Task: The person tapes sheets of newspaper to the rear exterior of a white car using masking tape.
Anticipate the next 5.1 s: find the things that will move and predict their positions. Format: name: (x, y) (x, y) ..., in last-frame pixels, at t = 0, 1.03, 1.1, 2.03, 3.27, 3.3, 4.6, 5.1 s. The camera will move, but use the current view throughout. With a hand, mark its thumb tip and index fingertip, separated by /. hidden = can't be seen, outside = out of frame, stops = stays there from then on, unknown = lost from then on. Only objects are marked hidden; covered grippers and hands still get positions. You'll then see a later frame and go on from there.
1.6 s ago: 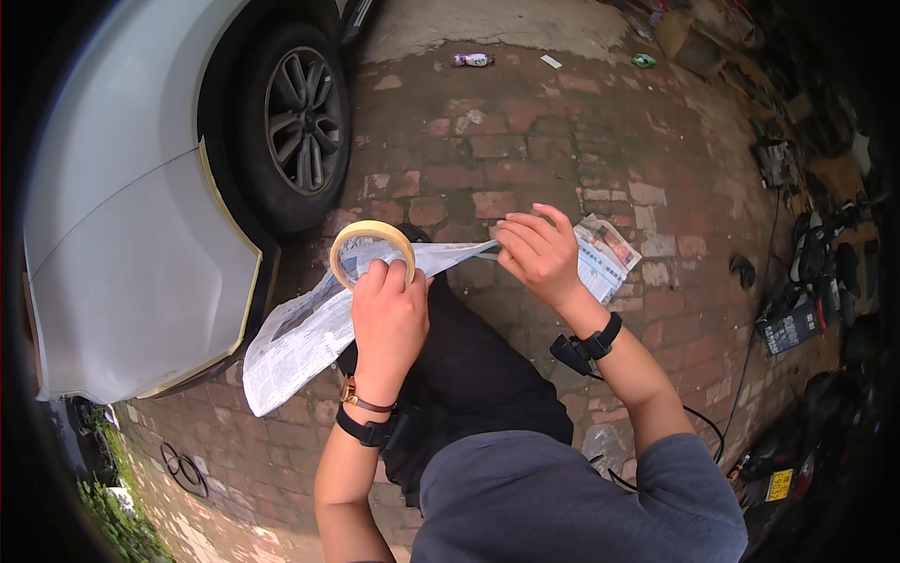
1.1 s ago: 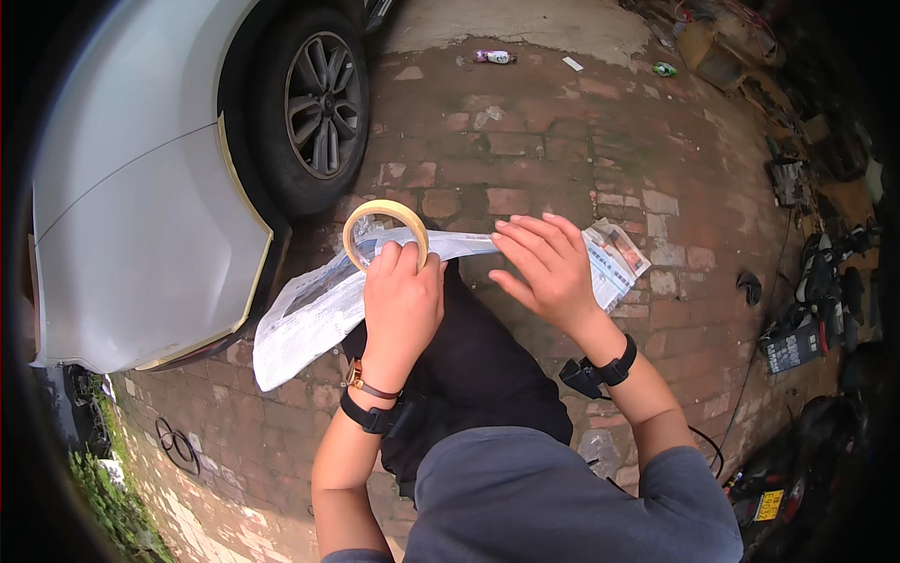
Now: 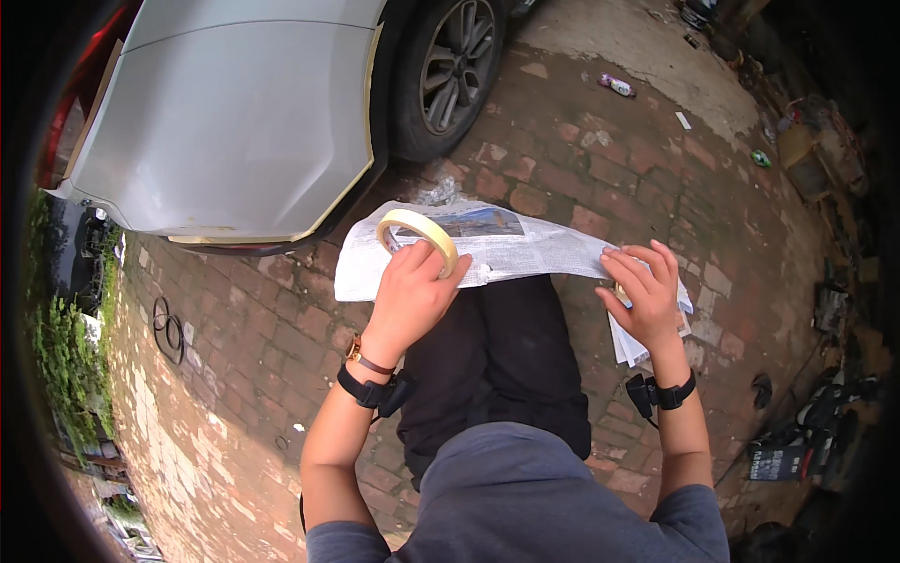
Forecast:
large yellow masking tape roll: (416, 245) (408, 267) (390, 267) (360, 280) (425, 273) (416, 276) (426, 149) (386, 73)
newspaper sheet with colour photos: (492, 245) (449, 243) (449, 241) (446, 247) (479, 237) (479, 238) (526, 277) (486, 251)
left hand: (451, 283)/(469, 260) (429, 309)/(427, 295) (416, 307)/(420, 284) (386, 308)/(391, 282) (464, 297)/(474, 281) (457, 299)/(467, 283) (505, 230)/(493, 222) (482, 116)/(466, 135)
right hand: (602, 287)/(609, 261) (493, 296)/(494, 290) (495, 296)/(495, 288) (513, 288)/(513, 282) (532, 284)/(530, 277) (536, 285)/(534, 279) (509, 187)/(496, 175) (481, 94)/(521, 92)

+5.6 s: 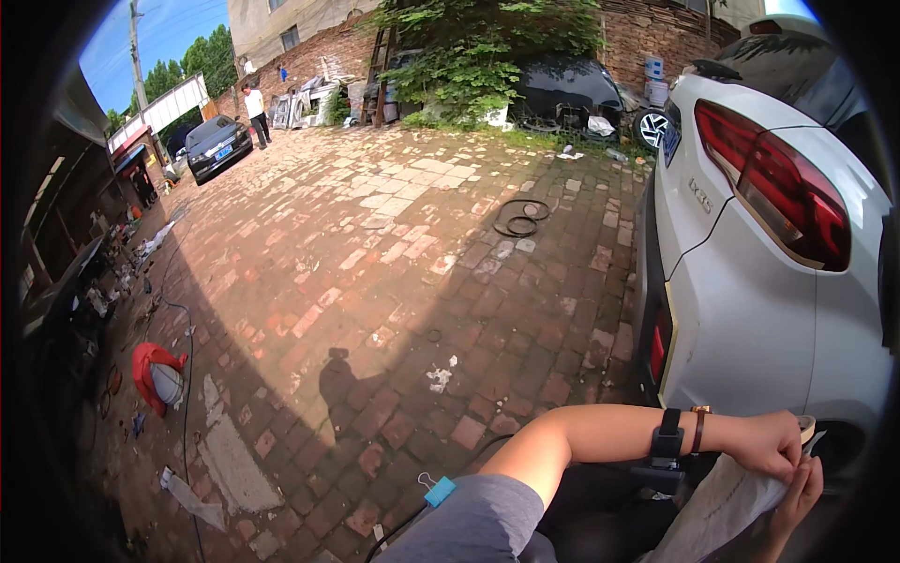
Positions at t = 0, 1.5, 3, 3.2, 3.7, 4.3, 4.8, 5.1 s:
large yellow masking tape roll: (802, 429) (806, 308) (793, 315) (797, 316) (801, 314) (804, 310) (775, 343) (746, 351)
newspaper sheet with colour photos: (724, 507) (791, 406) (781, 395) (776, 390) (768, 390) (762, 393) (768, 394) (763, 386)
left hand: (781, 482)/(776, 475) (811, 344)/(829, 327) (804, 341)/(830, 328) (806, 343)/(831, 330) (812, 341)/(834, 328) (814, 337)/(837, 324) (763, 377)/(779, 368) (757, 369)/(778, 357)
right hand: (805, 463)/(796, 479) (840, 355)/(842, 366) (833, 472)/(831, 472) (824, 478)/(817, 481) (805, 485)/(804, 481) (788, 492)/(785, 492) (806, 489)/(802, 491) (800, 492)/(795, 496)

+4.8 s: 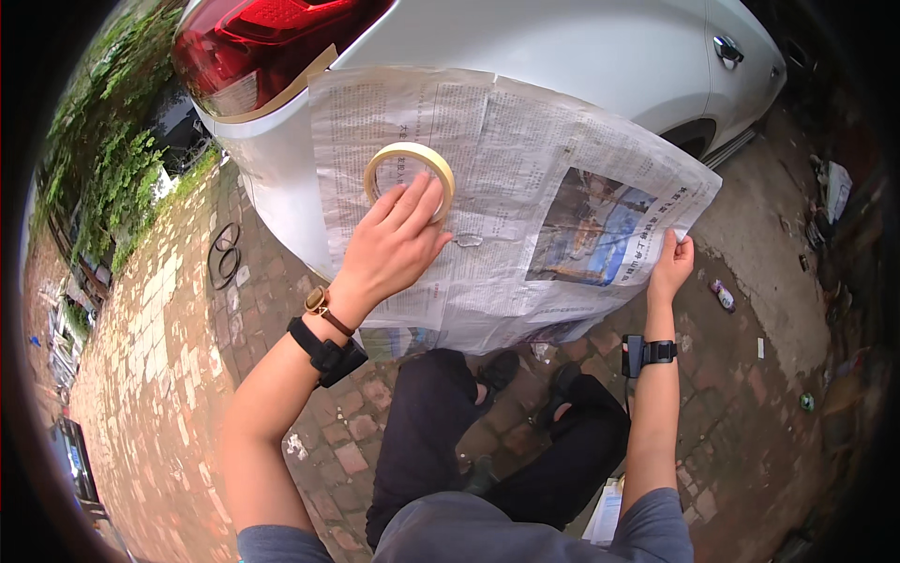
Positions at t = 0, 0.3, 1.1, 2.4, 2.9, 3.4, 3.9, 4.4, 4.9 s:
large yellow masking tape roll: (409, 183) (384, 230) (378, 197) (392, 239) (449, 299) (537, 308) (556, 340) (530, 326) (750, 412)
newspaper sheet with colour photos: (485, 218) (473, 214) (483, 195) (503, 270) (583, 308) (725, 375) (715, 319) (725, 391) (815, 441)
left hand: (437, 230)/(445, 201) (428, 222)/(438, 185) (438, 178)/(458, 167) (443, 223)/(456, 207) (499, 320)/(542, 293) (609, 357)/(597, 272) (575, 293)/(583, 300) (581, 310)/(580, 308) (761, 474)/(778, 441)
right hand: (671, 230)/(667, 234) (666, 238)/(665, 242) (712, 178)/(707, 182) (649, 254)/(647, 248) (734, 223)/(734, 213) (654, 254)/(654, 238) (783, 459)/(855, 406) (811, 419)/(812, 424) unknown

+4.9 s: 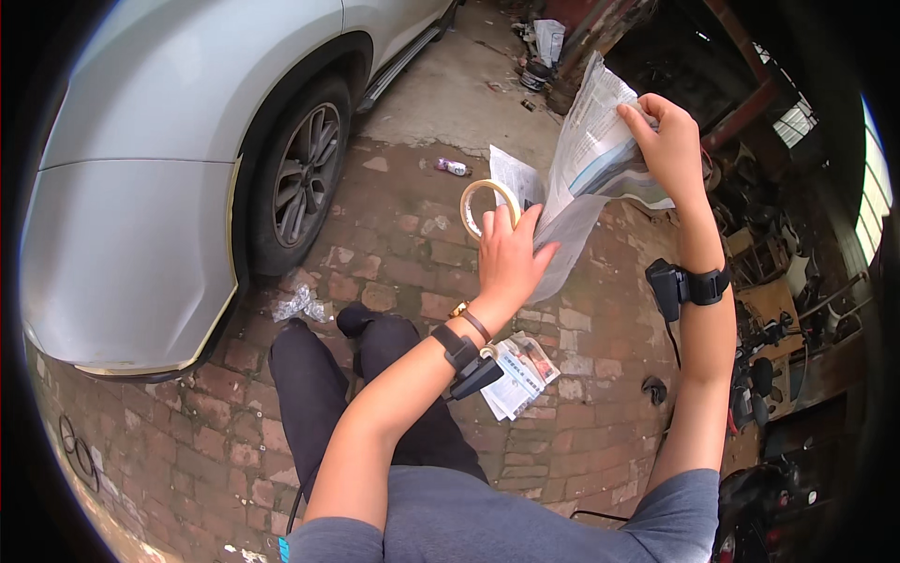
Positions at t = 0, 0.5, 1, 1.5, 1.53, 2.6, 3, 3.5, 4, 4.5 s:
large yellow masking tape roll: (489, 210) (453, 221) (430, 203) (384, 205) (380, 206) (430, 216) (443, 214) (437, 210) (377, 209) (346, 322)
newspaper sheet with colour photos: (579, 183) (511, 279) (489, 290) (489, 295) (489, 295) (484, 297) (473, 303) (451, 317) (453, 253) (385, 242)
left hand: (552, 244)/(540, 210) (487, 255)/(485, 243) (453, 253)/(453, 246) (404, 249)/(409, 241) (401, 248)/(406, 241) (460, 264)/(457, 258) (474, 261)/(471, 252) (472, 253)/(466, 249) (402, 224)/(392, 244) (371, 300)/(385, 310)
right hand: (621, 109)/(635, 111) (528, 244)/(523, 232) (488, 252)/(498, 246) (518, 249)/(529, 245) (520, 249)/(531, 246) (527, 249)/(535, 245) (492, 255)/(499, 249) (489, 249)/(493, 246) (553, 185)/(566, 174) (355, 198)/(348, 192)

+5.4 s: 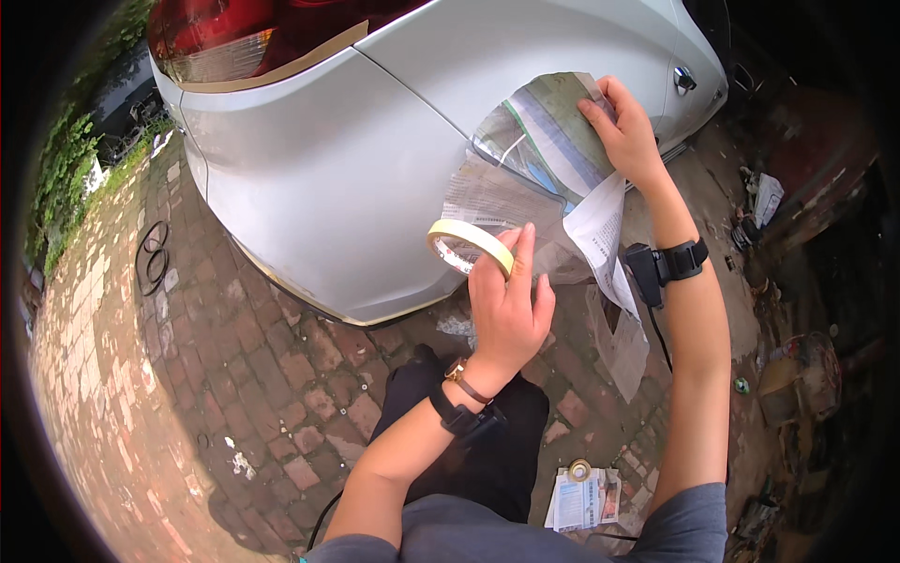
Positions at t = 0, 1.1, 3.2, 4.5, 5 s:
large yellow masking tape roll: (471, 249) (439, 183) (459, 159) (356, 211) (385, 161)
newspaper sheet with colour photos: (548, 197) (563, 169) (547, 176) (502, 223) (450, 192)
left hand: (540, 279)/(528, 226) (481, 189)/(497, 161) (483, 191)/(506, 159) (406, 215)/(404, 199) (436, 151)/(465, 115)
right hand: (581, 104)/(587, 103) (584, 52)/(600, 55) (590, 82)/(586, 97) (581, 164)/(570, 180) (569, 133)/(564, 149)

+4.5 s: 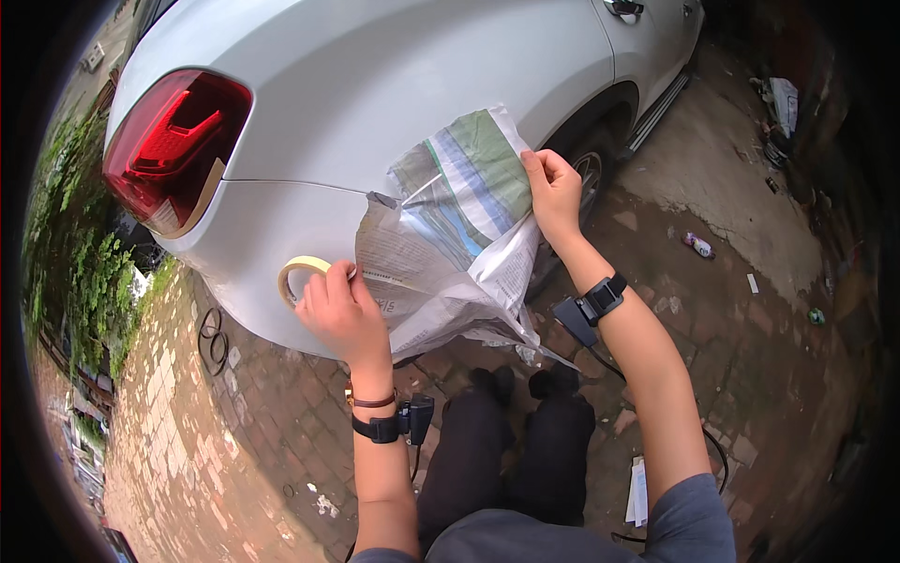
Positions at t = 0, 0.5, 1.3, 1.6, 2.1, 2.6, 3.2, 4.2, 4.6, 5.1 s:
large yellow masking tape roll: (308, 283) (309, 236) (314, 256) (314, 255) (307, 246) (296, 242) (300, 243) (314, 281) stops
newspaper sheet with colour photos: (450, 246) (381, 238) (374, 232) (374, 241) (376, 249) (383, 246) (384, 241) (386, 243) (399, 252) (410, 273)
left hand: (356, 269)/(345, 259) (355, 206)/(357, 166) (346, 203)/(348, 159) (348, 204)/(350, 159) (352, 193)/(344, 155) (348, 164)/(324, 168) (344, 164)/(328, 162) (370, 236)/(364, 208) (376, 242)/(360, 212) (378, 241)/(360, 209)
right hand: (520, 150)/(521, 170) (487, 125)/(493, 143) (474, 95)/(490, 128) (476, 104)/(489, 134) (475, 107)/(484, 135) (472, 110)/(479, 129) (478, 130)/(489, 149) (497, 171)/(504, 180) (506, 198)/(508, 204) (517, 199)/(527, 204)

